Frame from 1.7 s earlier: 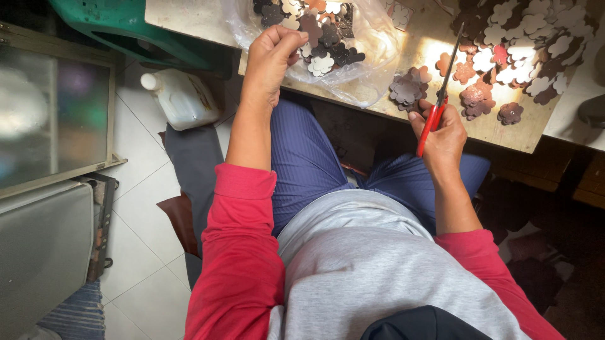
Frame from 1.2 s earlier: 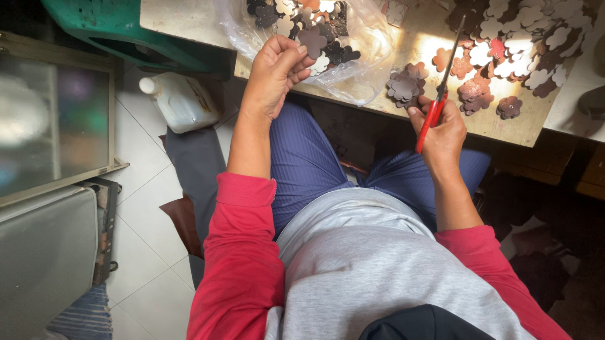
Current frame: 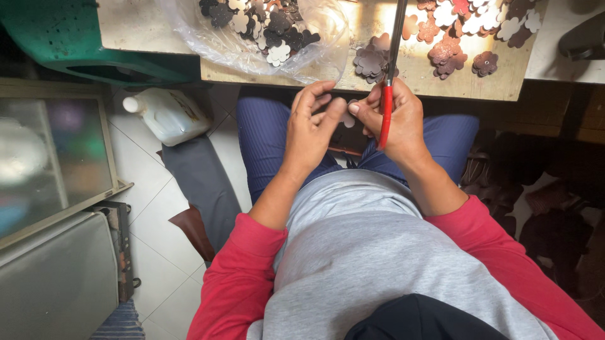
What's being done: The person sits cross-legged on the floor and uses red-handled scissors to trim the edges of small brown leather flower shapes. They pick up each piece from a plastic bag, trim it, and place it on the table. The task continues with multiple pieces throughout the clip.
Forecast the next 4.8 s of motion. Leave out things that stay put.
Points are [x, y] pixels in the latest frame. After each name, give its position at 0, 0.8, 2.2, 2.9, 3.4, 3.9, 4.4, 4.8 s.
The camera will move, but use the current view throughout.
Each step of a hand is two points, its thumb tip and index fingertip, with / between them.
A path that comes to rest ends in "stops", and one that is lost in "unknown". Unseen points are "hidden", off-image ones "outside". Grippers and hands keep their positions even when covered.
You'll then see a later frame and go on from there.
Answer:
red-handled scissors: [389, 76] [397, 81] [364, 127] [366, 137] stops
brown leather flower: [346, 115] [350, 113] [332, 93] [338, 100] [344, 100] [350, 102] [347, 102] [345, 100]
left hand: [336, 102]/[335, 90] [322, 94]/[316, 75] [335, 98]/[325, 71] [333, 103]/[334, 88] [340, 108]/[336, 92] stops
right hand: [355, 106]/[373, 101] [357, 115]/[376, 104] [362, 158]/[349, 136] [364, 162]/[360, 154] [367, 164]/[364, 159] [373, 165]/[363, 155] [373, 171]/[355, 149] [373, 166]/[365, 159]

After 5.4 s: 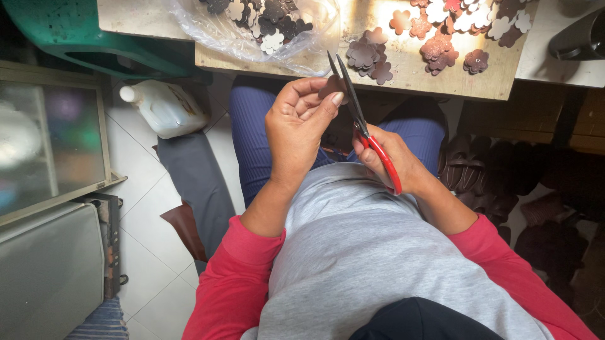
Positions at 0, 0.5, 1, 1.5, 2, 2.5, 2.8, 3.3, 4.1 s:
brown leather flower: [333, 89] [334, 90] [333, 92] [341, 99] [347, 100] [345, 103] [345, 103] [340, 99] [344, 103]
left hand: [336, 97]/[325, 83] [335, 101]/[324, 84] [333, 99]/[325, 84] [346, 106]/[339, 94] [350, 106]/[347, 107] [347, 107]/[344, 106] [350, 105]/[346, 108] [344, 103]/[343, 100] [342, 102]/[344, 102]
right hand: [364, 154]/[362, 154] [363, 157]/[365, 156] [361, 158]/[368, 158] [364, 153]/[355, 152] [366, 157]/[342, 134] [367, 159]/[359, 155] [363, 157]/[359, 154] [361, 149]/[362, 153] [360, 153]/[355, 147]

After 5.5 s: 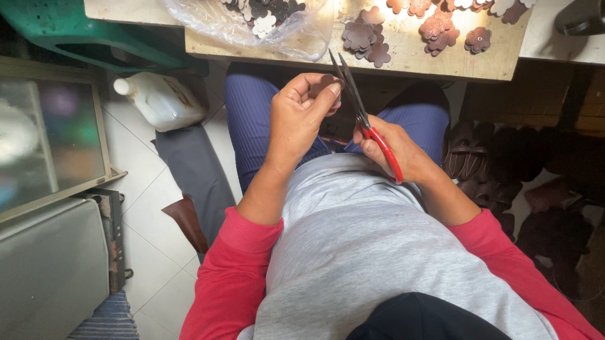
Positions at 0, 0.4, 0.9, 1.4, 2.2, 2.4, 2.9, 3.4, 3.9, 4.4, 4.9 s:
left hand: [334, 87]/[334, 81] [340, 89]/[339, 86] [335, 89]/[333, 87] [330, 89]/[328, 73] stops

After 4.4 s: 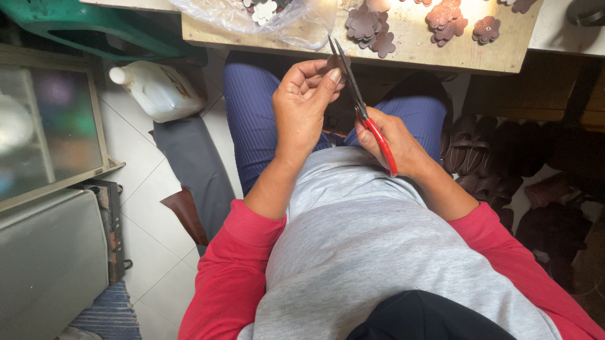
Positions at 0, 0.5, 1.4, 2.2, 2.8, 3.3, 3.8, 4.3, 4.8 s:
red-handled scissors: [363, 110] [363, 112] [361, 113] [365, 110] [365, 108] [371, 97] [408, 69] [413, 66] [360, 113]
brown leather flower: [337, 68] [334, 68] [332, 68] [339, 77] [346, 81] [338, 76] [351, 88] [354, 89] [333, 80]
left hand: [335, 73]/[330, 65] [332, 73]/[328, 64] [330, 72]/[327, 67] [343, 82]/[341, 76] [351, 86]/[348, 86] [339, 81]/[336, 77] [351, 92]/[351, 87] [349, 88]/[350, 77] [332, 84]/[327, 72]
right hand: [357, 134]/[364, 136] [357, 137]/[367, 137] [357, 135]/[359, 132] [361, 131]/[360, 132] [362, 131]/[363, 134] [372, 117]/[361, 126] [364, 98]/[378, 83] [368, 92]/[383, 82] [362, 138]/[351, 128]

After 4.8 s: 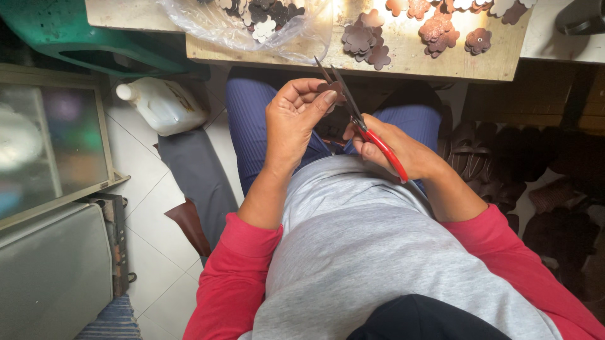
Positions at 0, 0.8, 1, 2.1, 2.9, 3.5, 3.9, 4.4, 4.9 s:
red-handled scissors: [358, 123] [359, 124] [359, 118] [361, 122] [359, 123] [358, 127] [358, 125] [357, 124] [366, 113]
brown leather flower: [331, 92] [334, 99] [341, 100] [342, 100] [335, 95] [334, 94] [336, 94] stops
left hand: [330, 96]/[324, 85] [334, 102]/[325, 93] [339, 100]/[334, 93] [342, 104]/[340, 97] [332, 96]/[334, 91] [330, 95]/[327, 87] [334, 95]/[329, 89] stops
right hand: [361, 147]/[350, 138] [360, 148]/[358, 143] [365, 146]/[356, 141] [360, 146]/[360, 143] [365, 142]/[363, 151] [363, 150]/[364, 153] [360, 147]/[363, 152] [351, 147]/[360, 146] [359, 130]/[363, 139]

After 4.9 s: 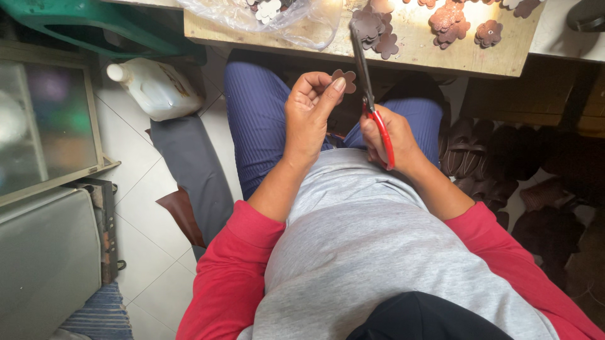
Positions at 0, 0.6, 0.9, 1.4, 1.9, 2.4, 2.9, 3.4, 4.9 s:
red-handled scissors: [370, 104] [408, 70] [416, 72] [427, 79] [386, 103] [378, 118] stops
brown leather flower: [344, 81] [349, 97] [355, 92] [365, 105] [356, 97] [365, 95] [365, 93] [361, 95] [345, 92]
left hand: [339, 84]/[333, 81] [328, 81]/[327, 70] [348, 95]/[344, 80] [368, 110]/[359, 80] [353, 99]/[349, 85] [361, 95]/[356, 79] [361, 93]/[357, 81] [357, 93]/[353, 82] [345, 92]/[344, 76]
right hand: [362, 121]/[365, 131] [361, 101]/[381, 89] [367, 101]/[385, 89] [379, 104]/[397, 94] [384, 125]/[365, 114] [379, 144]/[365, 134] [378, 145]/[369, 141] [370, 147]/[373, 144] [359, 149]/[386, 125]

